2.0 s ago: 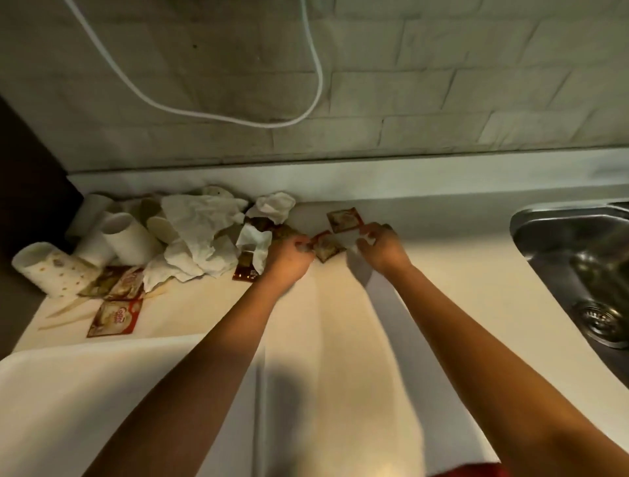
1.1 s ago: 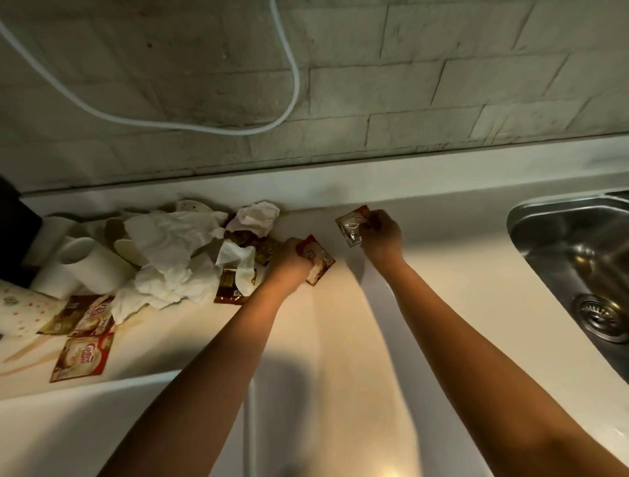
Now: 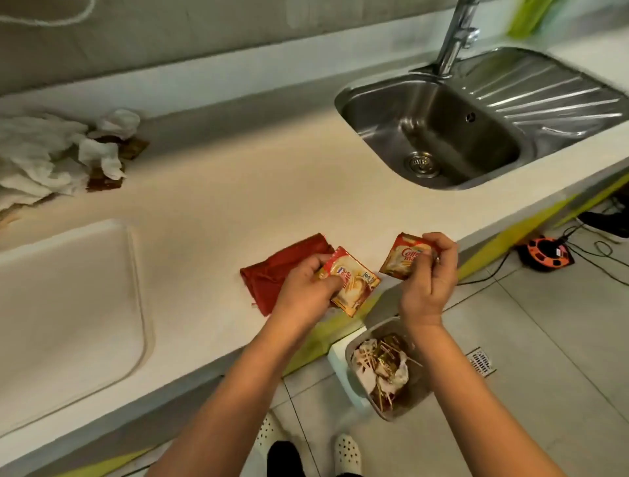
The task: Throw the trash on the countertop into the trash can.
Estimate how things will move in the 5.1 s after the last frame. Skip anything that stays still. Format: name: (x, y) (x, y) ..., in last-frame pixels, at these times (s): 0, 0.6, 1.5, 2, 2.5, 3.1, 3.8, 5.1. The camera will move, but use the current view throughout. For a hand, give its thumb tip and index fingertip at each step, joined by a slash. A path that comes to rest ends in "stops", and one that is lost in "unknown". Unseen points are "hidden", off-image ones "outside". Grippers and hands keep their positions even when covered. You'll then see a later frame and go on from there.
small folded white tissue: (101, 156) (101, 156) (101, 156) (101, 156) (102, 153) (85, 138) (96, 161) (398, 359)
long brown and gold wrapper: (129, 148) (129, 148) (129, 148) (129, 148) (129, 148) (134, 154) (185, 181) (419, 372)
left hand: (339, 284)/(346, 267) (400, 353)/(394, 338) (121, 206)/(123, 191) (56, 189)/(56, 179) (115, 158)/(92, 129) (80, 131)/(70, 130) (97, 147)/(102, 151) (407, 359)/(397, 353)
right hand: (423, 253)/(425, 236) (443, 342)/(445, 327) (227, 218)/(217, 207) (173, 197)/(167, 190) (136, 154)/(125, 134) (135, 152)/(149, 141) (171, 159)/(164, 165) (441, 353)/(438, 348)

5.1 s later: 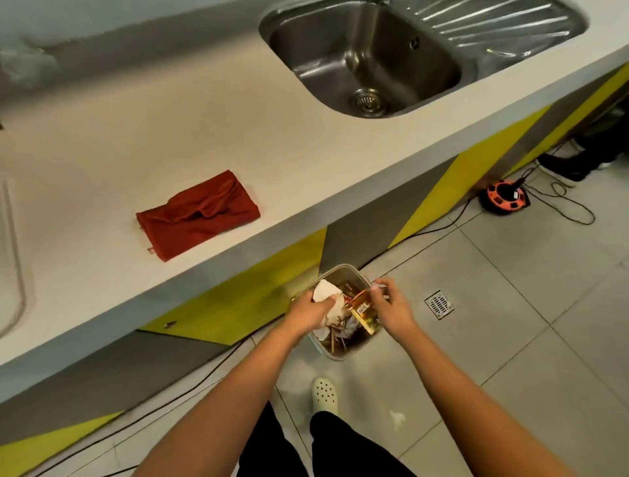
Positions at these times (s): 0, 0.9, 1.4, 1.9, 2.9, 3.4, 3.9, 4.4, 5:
small folded white tissue: (329, 298) (259, 318) hidden hidden hidden hidden hidden hidden hidden
long brown and gold wrapper: (364, 312) (337, 319) (337, 319) (337, 319) (337, 319) (337, 319) (337, 319) (337, 319) hidden
square brown and gold sachet: outside outside outside outside (19, 125) (29, 116) (124, 160) (292, 240) (329, 310)
small crumpled white tissue: (27, 65) (27, 65) (27, 65) (27, 65) (54, 101) (61, 93) (155, 140) (330, 225) (345, 325)
left hand: (336, 297)/(330, 293) (113, 125)/(116, 109) outside outside outside outside (25, 138)/(40, 129) (255, 229)/(257, 226) (321, 304)/(316, 296)
right hand: (372, 288)/(371, 285) (205, 153)/(193, 147) (82, 136)/(67, 134) (28, 80)/(26, 70) (40, 99)/(41, 91) (31, 89)/(31, 95) (105, 130)/(120, 147) (315, 221)/(311, 234) (347, 301)/(352, 286)

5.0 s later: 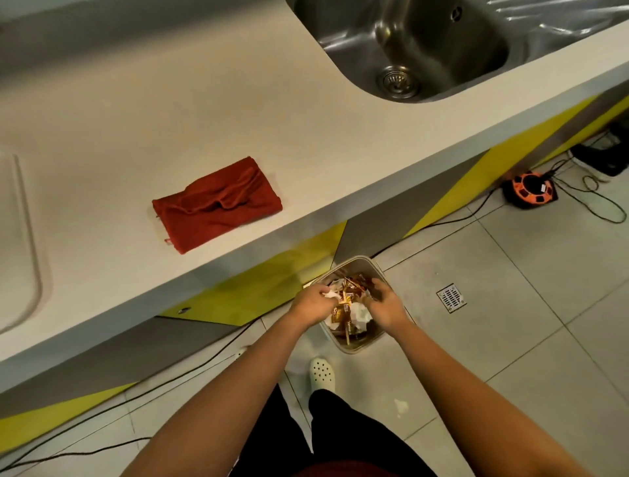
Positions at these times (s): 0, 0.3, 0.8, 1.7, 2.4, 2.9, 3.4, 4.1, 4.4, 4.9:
bunch of wooden stirrers: hidden hidden hidden hidden hidden outside (14, 43) outside outside (5, 38)
left hand: (338, 300)/(333, 290) (341, 257)/(349, 246) (97, 98)/(104, 84) outside outside outside outside outside outside outside
right hand: (364, 296)/(369, 281) (367, 238)/(363, 230) (182, 107)/(162, 97) (34, 41)/(34, 41) (24, 28)/(25, 21) (13, 41)/(21, 24) (26, 38)/(19, 28) outside outside (17, 24)/(22, 20)

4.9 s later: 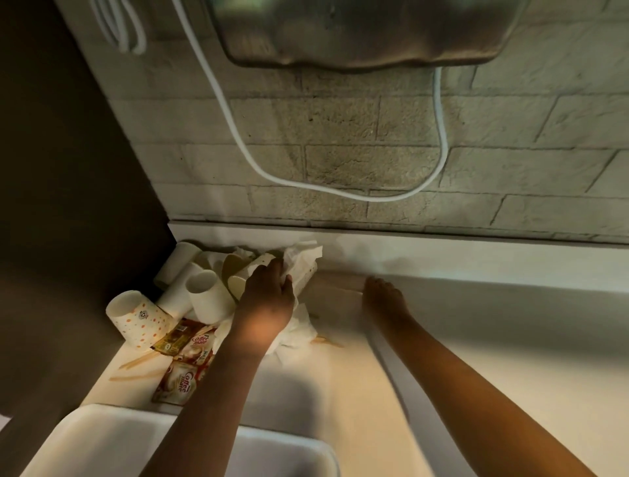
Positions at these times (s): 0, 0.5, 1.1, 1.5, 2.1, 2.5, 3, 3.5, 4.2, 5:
long white paper napkin: (298, 295) (324, 342) outside outside outside outside stops
bunch of wooden stirrers: (356, 291) (413, 328) outside outside outside hidden hidden hidden hidden hidden
crumpled white paper napkin: hidden (271, 320) (271, 320) (271, 320) (271, 320) (271, 320) (271, 320) (271, 320) (271, 320) (251, 316)
left hand: (287, 265)/(278, 258) (313, 318)/(319, 307) outside unknown
right hand: (374, 289)/(373, 279) (431, 351)/(432, 369) outside unknown

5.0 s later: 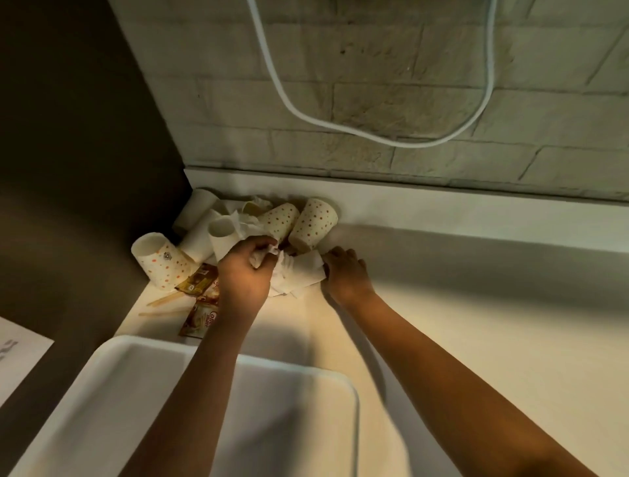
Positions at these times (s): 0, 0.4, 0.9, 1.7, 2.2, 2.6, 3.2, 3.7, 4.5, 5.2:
crumpled white paper napkin: (275, 260) (272, 267) (277, 274) (355, 282) (324, 254) (344, 279) (550, 456) outside outside outside
bunch of wooden stirrers: hidden hidden hidden hidden (375, 289) (435, 309) outside outside outside hidden
left hand: (276, 253)/(274, 240) (267, 268)/(266, 255) (278, 269)/(279, 256) (368, 290)/(348, 251) (314, 258)/(305, 255) (326, 299)/(323, 307) outside outside outside outside
right hand: (327, 268)/(321, 259) (328, 276)/(335, 260) (360, 289)/(359, 282) (401, 308)/(393, 293) (411, 309)/(405, 302) (460, 349)/(447, 362) outside outside outside outside

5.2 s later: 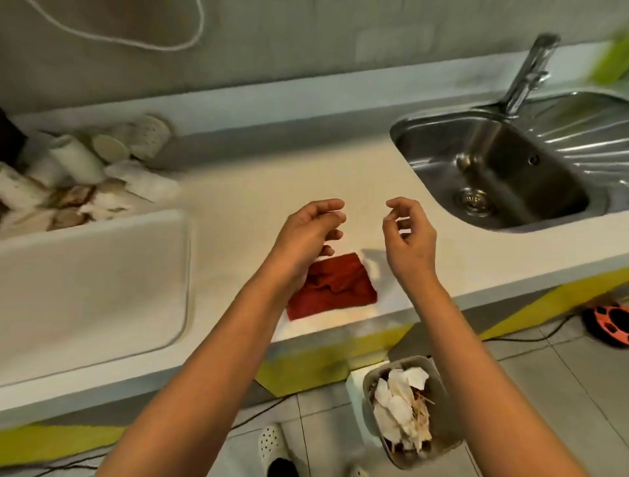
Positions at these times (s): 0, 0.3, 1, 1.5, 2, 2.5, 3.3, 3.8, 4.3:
folded white paper napkin: (152, 184) (152, 184) (152, 184) (163, 183) (148, 176) (97, 158) (125, 140) (271, 195) (426, 327)
single wooden stirrer: (174, 171) (174, 171) (174, 171) (159, 169) (153, 169) (148, 169) (209, 144) (348, 188) (504, 323)
red creamer sachet: hidden hidden hidden hidden (158, 184) (144, 188) (199, 167) (327, 221) (475, 350)
left hand: (341, 216)/(348, 205) (197, 182)/(197, 171) (153, 184)/(146, 170) (168, 180)/(157, 173) (139, 168)/(144, 175) (87, 154)/(95, 158) (116, 144)/(118, 136) (253, 193)/(257, 180) (410, 322)/(419, 315)
right hand: (389, 217)/(385, 205) (274, 196)/(265, 186) (202, 179)/(200, 181) (169, 167)/(175, 173) (183, 167)/(183, 161) (146, 180)/(163, 177) (217, 163)/(215, 166) (342, 215)/(330, 226) (491, 350)/(475, 354)

